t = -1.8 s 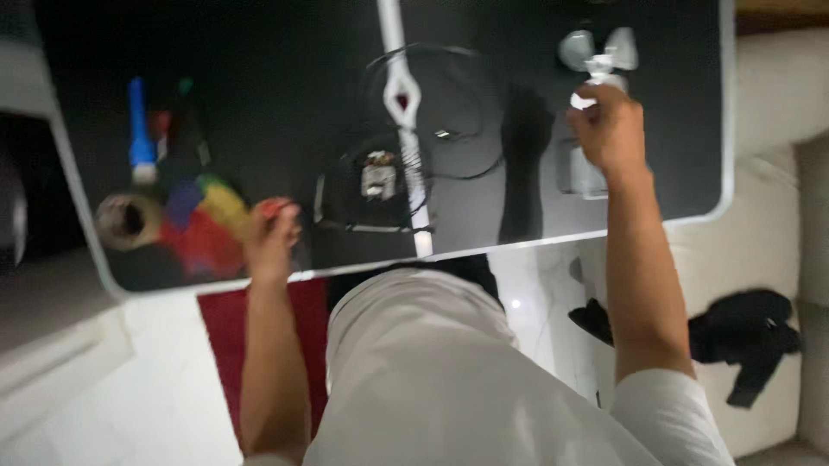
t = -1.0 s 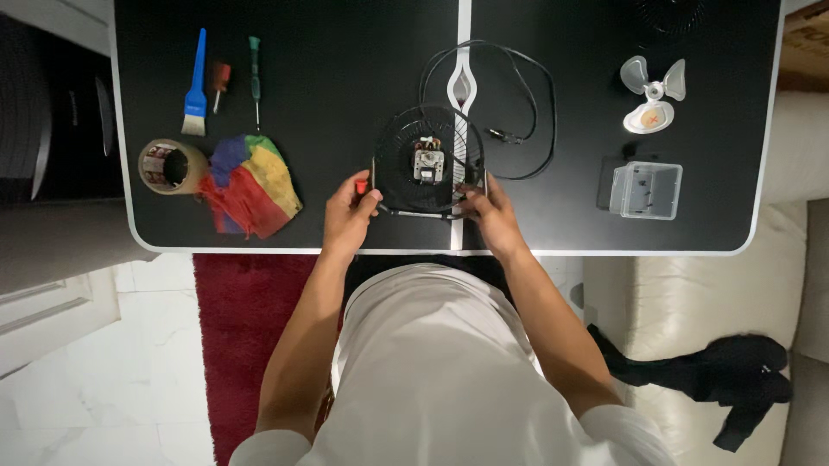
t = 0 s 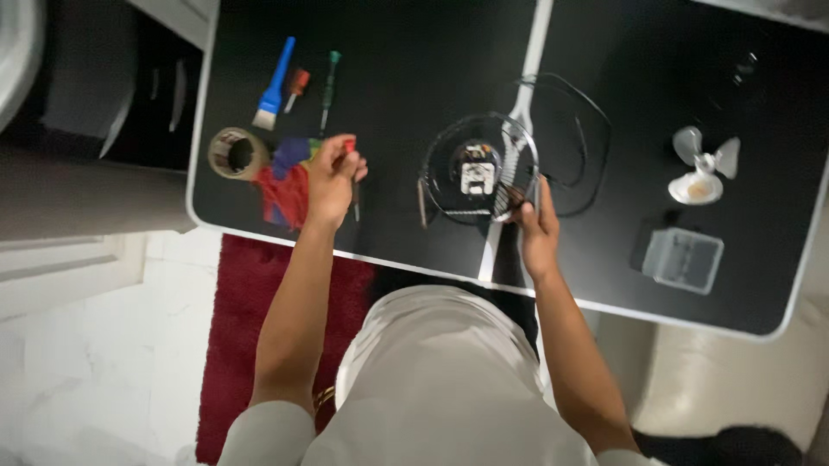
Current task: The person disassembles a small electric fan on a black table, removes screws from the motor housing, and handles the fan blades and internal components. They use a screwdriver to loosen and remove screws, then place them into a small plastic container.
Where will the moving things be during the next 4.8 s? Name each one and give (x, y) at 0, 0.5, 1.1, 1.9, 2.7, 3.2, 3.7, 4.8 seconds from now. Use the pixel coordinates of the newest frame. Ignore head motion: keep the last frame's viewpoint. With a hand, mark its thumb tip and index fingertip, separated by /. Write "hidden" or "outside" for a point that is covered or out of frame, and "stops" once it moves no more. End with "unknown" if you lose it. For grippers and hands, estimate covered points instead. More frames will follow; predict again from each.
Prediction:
small black fan body with motor, stand and cord: (478, 170) (483, 176) (486, 174) (495, 169) (509, 177) (512, 185) (529, 211) (538, 215)
thin black precision screwdriver with red cap: (354, 179) (361, 99) (352, 95) (363, 98) stops
stubby red-handled screwdriver: (298, 88) (298, 88) (298, 88) (306, 83) (421, 185) hidden hidden (509, 207)
left hand: (356, 154)/(353, 139) (347, 127)/(341, 129) (347, 128)/(342, 121) (305, 99)/(298, 73) (409, 169)/(410, 164) (484, 254)/(499, 228) (511, 291)/(532, 260) (527, 217)/(532, 201)
right hand: (524, 204)/(538, 177) (523, 211)/(539, 185) (523, 211)/(541, 186) (529, 202)/(546, 181) (546, 202)/(541, 185) (548, 205)/(550, 197) (516, 242)/(532, 215) (530, 234)/(532, 220)

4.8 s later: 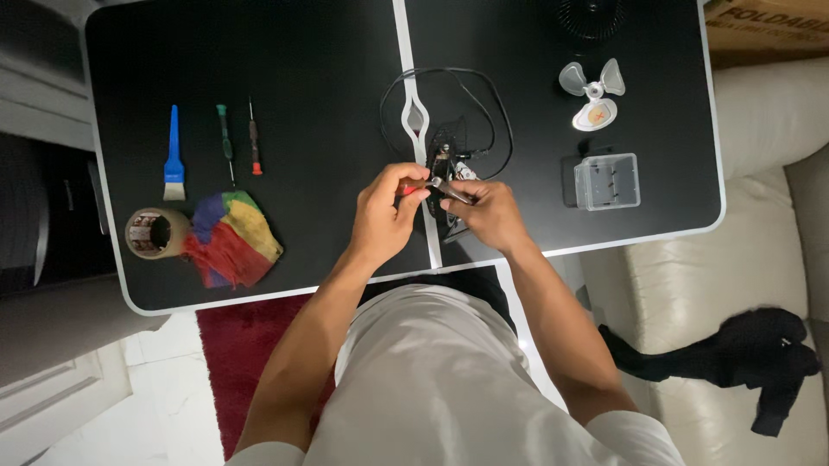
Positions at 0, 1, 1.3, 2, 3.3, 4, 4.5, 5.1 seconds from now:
small black fan body with motor, stand and cord: (448, 184) (453, 179) (454, 178) (450, 172) (451, 173) (455, 173) (463, 165) (463, 165)
stubby red-handled screwdriver: (412, 186) hidden hidden (438, 186) hidden hidden hidden hidden
left hand: (425, 189)/(420, 173) (419, 186)/(434, 166) (438, 195)/(423, 185) (449, 188)/(419, 192) (431, 192)/(438, 177) (435, 197)/(439, 168) (438, 169)/(436, 162) (454, 172)/(435, 154)
right hand: (445, 204)/(443, 190) (444, 204)/(441, 189) (444, 202)/(442, 190) (448, 201)/(447, 186) (451, 200)/(452, 183) (448, 194)/(451, 180) (449, 185)/(450, 170) (451, 181)/(455, 167)

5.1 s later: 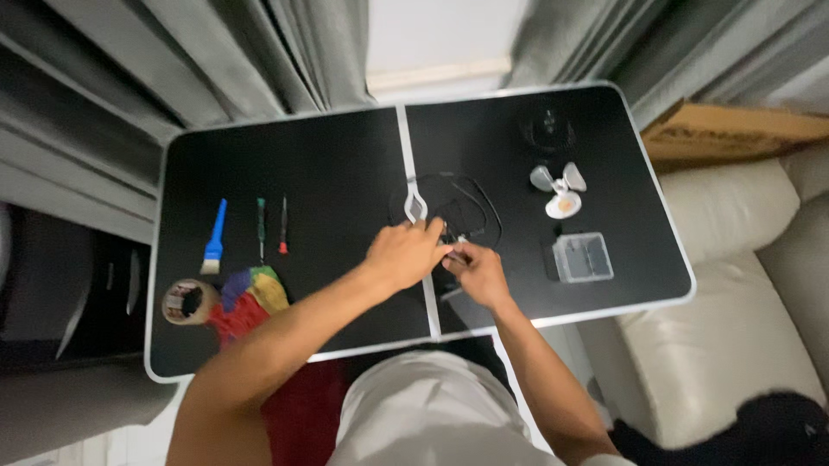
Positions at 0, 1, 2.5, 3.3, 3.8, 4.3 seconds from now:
small black fan body with motor, stand and cord: (455, 249) (451, 248) (437, 247) stops
stubby red-handled screwdriver: hidden (433, 245) (375, 279) stops
left hand: (445, 250)/(429, 236) (434, 251)/(427, 237) (380, 273)/(373, 286) (375, 275)/(367, 279) stops
right hand: (446, 262)/(449, 251) (447, 270)/(452, 251) (401, 287)/(385, 264) (386, 281)/(381, 265) stops

